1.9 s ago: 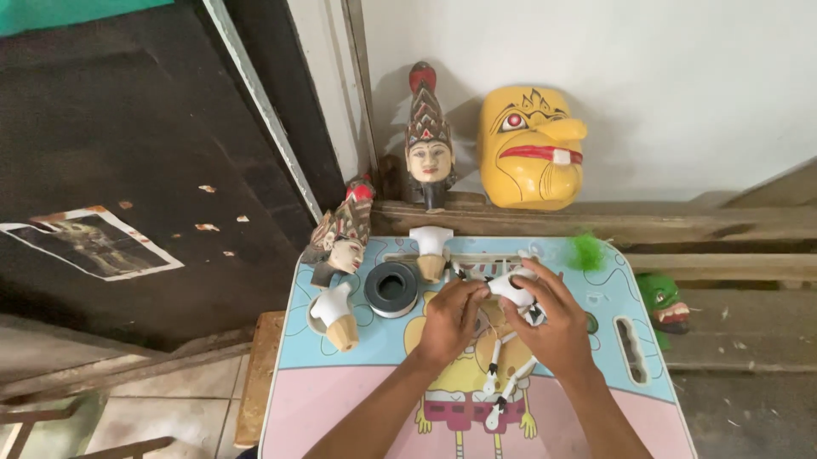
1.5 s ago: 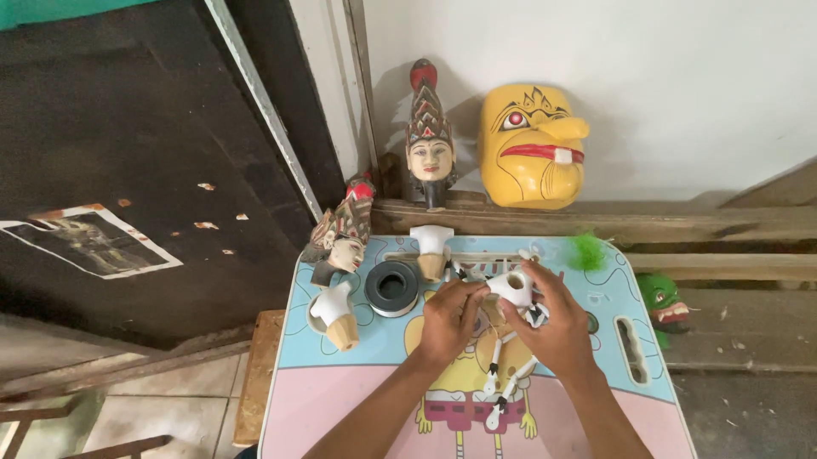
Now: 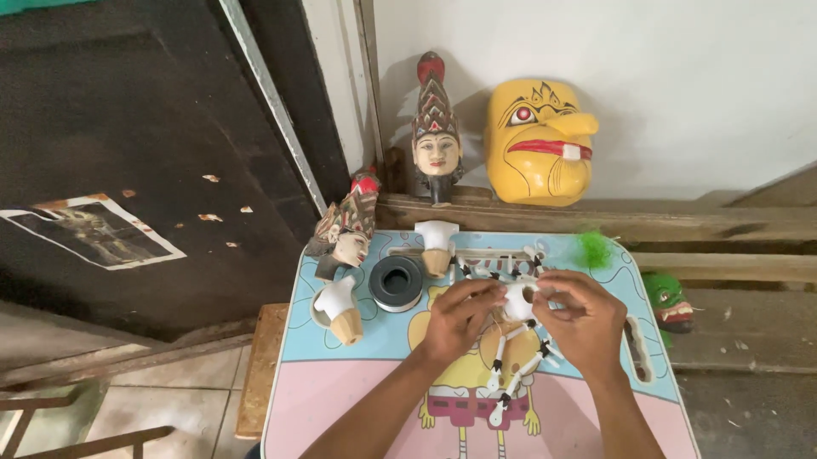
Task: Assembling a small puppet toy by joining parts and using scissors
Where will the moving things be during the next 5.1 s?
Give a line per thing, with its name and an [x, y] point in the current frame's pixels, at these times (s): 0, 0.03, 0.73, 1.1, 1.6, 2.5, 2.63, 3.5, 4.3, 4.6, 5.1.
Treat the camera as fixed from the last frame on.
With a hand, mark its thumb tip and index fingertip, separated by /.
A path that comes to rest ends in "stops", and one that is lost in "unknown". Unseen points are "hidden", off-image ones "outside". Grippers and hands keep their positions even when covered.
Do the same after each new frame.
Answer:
left hand: [496, 298]/[505, 292] [497, 299]/[506, 293] [503, 308]/[510, 306] [497, 297]/[505, 293] [494, 293]/[496, 285] [497, 293]/[497, 294] [498, 293]/[496, 292] [489, 285]/[494, 289] [490, 289]/[497, 281] stops
right hand: [535, 295]/[538, 283] [536, 296]/[539, 284] [540, 294]/[539, 291] [534, 285]/[528, 286] [529, 288]/[526, 281] [522, 294]/[521, 292] [524, 285]/[520, 286] [530, 275]/[527, 274] [533, 274]/[529, 273] [532, 275]/[531, 272] [530, 283]/[529, 278]

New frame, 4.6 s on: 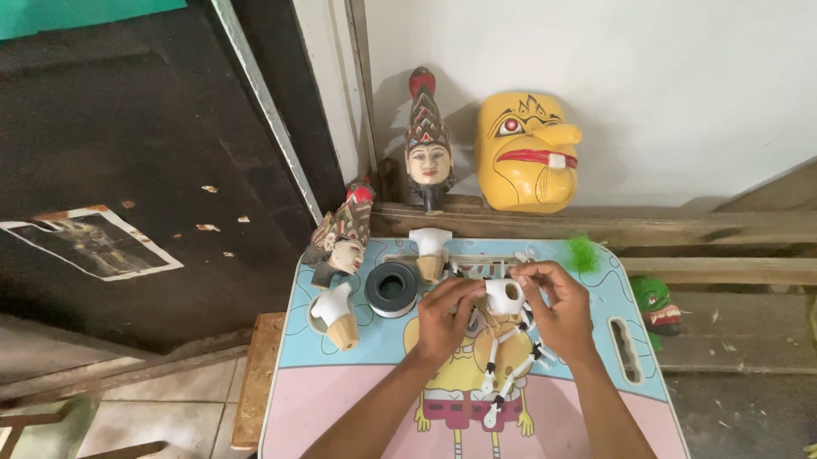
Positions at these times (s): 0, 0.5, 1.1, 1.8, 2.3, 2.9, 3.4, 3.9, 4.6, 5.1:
left hand: [481, 291]/[484, 283] [480, 289]/[485, 284] [482, 289]/[485, 284] [482, 290]/[485, 286] [482, 290]/[486, 286] [479, 288]/[482, 284] [478, 289]/[482, 286] [478, 289]/[481, 287] [486, 297]/[493, 292] [485, 301]/[497, 297]

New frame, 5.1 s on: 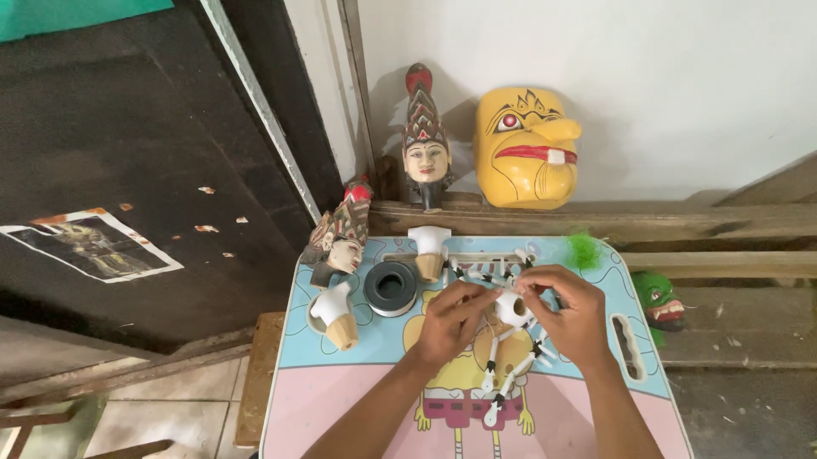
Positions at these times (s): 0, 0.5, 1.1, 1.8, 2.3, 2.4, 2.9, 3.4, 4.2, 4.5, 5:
white puppet torso with wooden base: [512, 309] [510, 300] [508, 295] [509, 297] [509, 297] stops
left hand: [485, 299]/[498, 295] [479, 296]/[493, 290] [479, 292]/[492, 286] [479, 293]/[491, 286] [480, 292]/[490, 285] [481, 292]/[489, 284] [479, 291]/[491, 284] [479, 291]/[491, 286] stops
right hand: [521, 287]/[515, 285] [525, 286]/[522, 281] [535, 283]/[520, 279] [542, 282]/[520, 277] [536, 282]/[520, 286] [535, 283]/[521, 286] [528, 289]/[517, 292] [528, 289]/[520, 279] [534, 284]/[519, 286] [535, 282]/[521, 286] [526, 284]/[513, 287]

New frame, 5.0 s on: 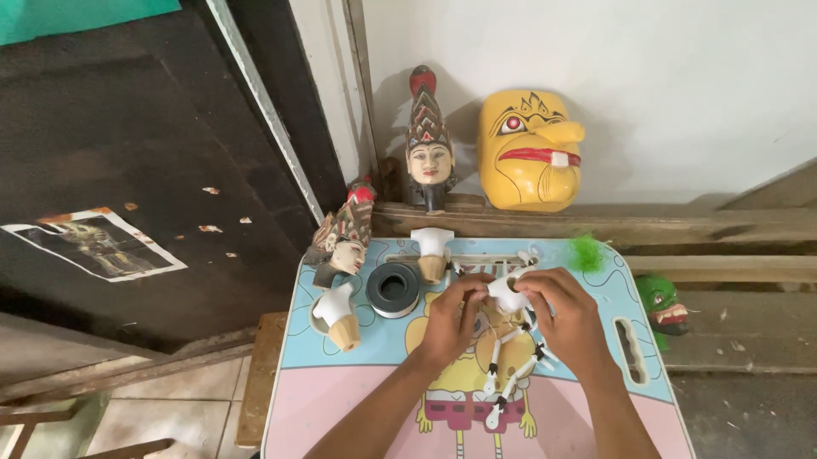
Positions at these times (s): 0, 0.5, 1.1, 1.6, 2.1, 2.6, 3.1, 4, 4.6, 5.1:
left hand: [484, 289]/[488, 291] [489, 293]/[493, 294] [488, 294]/[492, 295] [486, 297]/[496, 289] [483, 296]/[492, 294] [479, 291]/[485, 291] [483, 290]/[487, 291] [485, 289]/[485, 275] [479, 288]/[481, 269] [486, 292]/[487, 278]
right hand: [529, 286]/[516, 290] [525, 286]/[512, 285] [520, 287]/[514, 279] [513, 288]/[517, 282] [518, 290]/[515, 291] [519, 295]/[517, 292] [510, 301]/[530, 256] [497, 314]/[512, 259] stops

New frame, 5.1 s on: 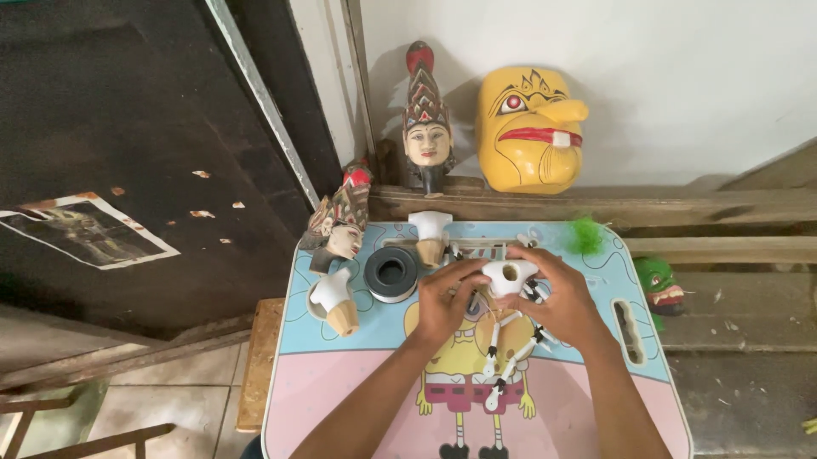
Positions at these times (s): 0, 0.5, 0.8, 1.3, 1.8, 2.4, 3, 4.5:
white puppet torso with wooden base: [508, 278] [493, 266] [493, 265] [491, 266] [499, 272] [501, 275] [502, 277] [506, 282]
left hand: [486, 278]/[487, 263] [472, 267]/[468, 253] [473, 266]/[468, 251] [469, 266]/[466, 250] [479, 273]/[474, 257] [482, 273]/[477, 259] [482, 273]/[477, 258] [489, 277]/[483, 264]
right hand: [497, 303]/[510, 249] [512, 310]/[511, 303] [486, 314]/[495, 307] [514, 307]/[515, 305] [576, 275]/[580, 281] [545, 260]/[543, 248] [551, 260]/[546, 255] [530, 268]/[527, 262]

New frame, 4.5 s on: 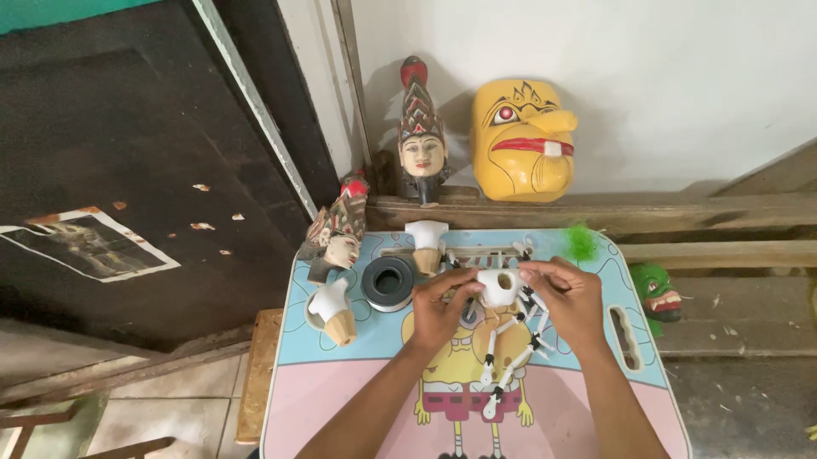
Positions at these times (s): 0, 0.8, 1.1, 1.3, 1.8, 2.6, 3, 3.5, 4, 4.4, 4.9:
white puppet torso with wooden base: [499, 288] [494, 297] [493, 300] [491, 301] [479, 309] [474, 311] [474, 310] [473, 314] [474, 322] [472, 321] [479, 304]
left hand: [483, 283]/[477, 270] [477, 282]/[477, 276] [477, 283]/[478, 284] [482, 282]/[481, 284] [472, 276]/[469, 279] [479, 270]/[477, 271] [481, 271]/[479, 271] [482, 274]/[480, 273] [489, 285]/[487, 282] [491, 284]/[489, 281] [466, 265]/[469, 267]
right hand: [523, 274]/[519, 268] [506, 285]/[506, 271] [505, 285]/[503, 276] [503, 287]/[500, 279] [507, 289]/[502, 285] [499, 271]/[503, 280] [490, 281]/[486, 270] [496, 281]/[490, 272] [488, 281]/[483, 268] [498, 268]/[489, 269] [521, 256]/[512, 258]

